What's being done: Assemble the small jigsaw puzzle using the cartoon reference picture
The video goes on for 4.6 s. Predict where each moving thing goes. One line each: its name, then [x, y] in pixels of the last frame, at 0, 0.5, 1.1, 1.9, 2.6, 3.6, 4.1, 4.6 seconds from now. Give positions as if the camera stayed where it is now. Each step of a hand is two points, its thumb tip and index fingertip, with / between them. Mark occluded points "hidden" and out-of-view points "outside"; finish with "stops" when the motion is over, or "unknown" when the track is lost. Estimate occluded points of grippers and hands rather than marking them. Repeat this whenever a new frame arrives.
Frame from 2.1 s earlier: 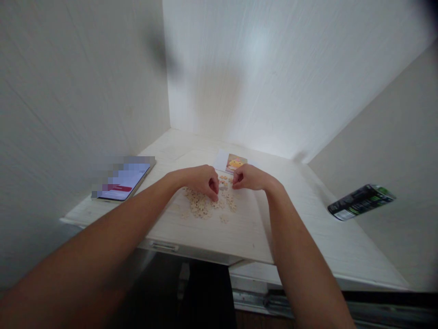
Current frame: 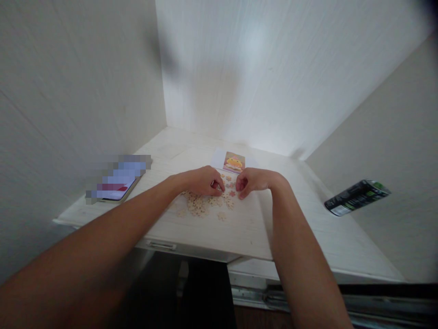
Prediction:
left hand: [220, 194]/[223, 193] [220, 191]/[221, 194] [220, 194]/[214, 192] [231, 194]/[227, 193] [227, 188]/[219, 190] [223, 200]/[226, 198] [227, 196]/[222, 200] unknown
right hand: [241, 199]/[239, 193] [241, 191]/[239, 188] [246, 198]/[241, 194] [233, 207]/[234, 200] [243, 197]/[240, 194] [235, 205]/[232, 200] [237, 202]/[233, 198] [236, 204]/[236, 199]

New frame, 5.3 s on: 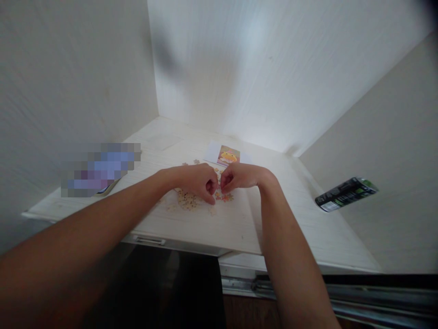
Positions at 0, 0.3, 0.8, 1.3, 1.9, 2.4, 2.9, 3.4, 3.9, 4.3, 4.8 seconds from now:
left hand: [212, 202]/[209, 195] [215, 194]/[209, 196] [212, 193]/[213, 192] [204, 185]/[205, 185] [190, 153]/[191, 154] [171, 183]/[183, 181] [169, 181]/[181, 182] [175, 181]/[175, 179] [173, 177]/[176, 175] [170, 177]/[172, 176] [170, 174]/[172, 175]
right hand: [226, 193]/[224, 192] [224, 196]/[224, 195] [219, 210]/[212, 202] [216, 213]/[211, 207] [215, 208]/[213, 204] [219, 216]/[216, 208] [192, 175]/[184, 171] [191, 178]/[186, 172] [194, 170]/[189, 166] [203, 166]/[200, 163] [197, 170]/[190, 169]

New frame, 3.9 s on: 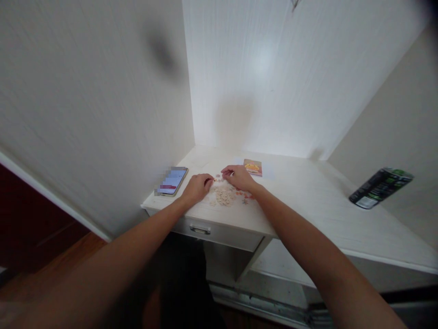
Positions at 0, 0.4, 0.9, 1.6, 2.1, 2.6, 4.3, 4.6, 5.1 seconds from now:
left hand: [212, 182]/[214, 181] [210, 182]/[211, 182] [210, 180]/[211, 182] [215, 186]/[218, 184] [242, 246]/[242, 247] [219, 281]/[219, 280] unknown
right hand: [225, 176]/[222, 174] [231, 173]/[229, 171] [228, 176]/[223, 176] [229, 184]/[225, 183] [231, 180]/[227, 182] [228, 188]/[224, 186] [232, 191]/[231, 190] stops

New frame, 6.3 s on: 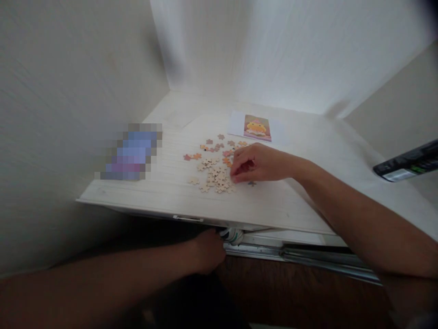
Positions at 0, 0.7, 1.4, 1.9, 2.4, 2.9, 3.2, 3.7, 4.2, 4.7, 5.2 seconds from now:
right hand: [235, 182]/[233, 180] [233, 179]/[230, 182] [235, 201]/[235, 192] [237, 187]/[235, 191] [235, 181]/[236, 179] [226, 180]/[221, 183] [224, 177]/[220, 180] [237, 193]/[239, 192] [229, 169]/[219, 171] [225, 169]/[219, 170] [223, 169]/[215, 168]

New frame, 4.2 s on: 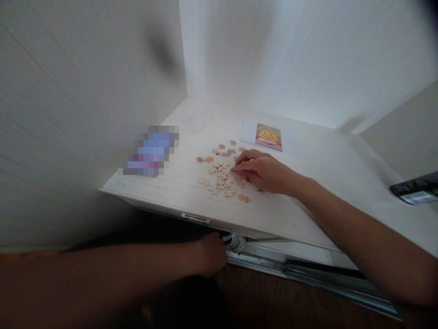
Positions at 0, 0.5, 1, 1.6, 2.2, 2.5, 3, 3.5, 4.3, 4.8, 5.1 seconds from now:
right hand: [241, 174]/[230, 175] [238, 173]/[231, 173] [235, 173]/[228, 172] [235, 174]/[228, 174] [234, 175]/[226, 174] [236, 174]/[227, 172] [236, 173]/[227, 167] [233, 177]/[224, 170] [232, 180]/[222, 171] [230, 181]/[219, 170] [223, 183]/[214, 170]

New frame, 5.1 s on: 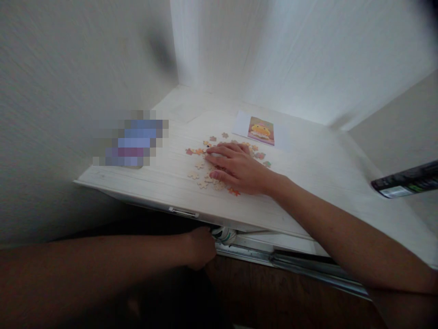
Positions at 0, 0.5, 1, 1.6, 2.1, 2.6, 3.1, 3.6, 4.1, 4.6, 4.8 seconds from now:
pink and yellow puzzle piece: hidden hidden hidden hidden hidden hidden [212, 169] [211, 163] [204, 161] stops
left hand: [202, 264]/[201, 258] [201, 264]/[202, 258] [202, 266]/[203, 258] [201, 266]/[201, 259] [201, 265]/[202, 260] [200, 266]/[202, 260] [201, 265]/[203, 258] [199, 265]/[202, 258] [200, 266]/[202, 259] [217, 287]/[219, 276] [239, 306]/[244, 295]
right hand: [212, 176]/[204, 162] [219, 167]/[213, 156] [218, 174]/[210, 167] [221, 172]/[211, 164] [221, 171]/[213, 160] [221, 170]/[213, 160] [220, 180]/[215, 179] [221, 179]/[210, 170] [220, 180]/[211, 168] [228, 178]/[218, 178] [229, 179]/[222, 180]

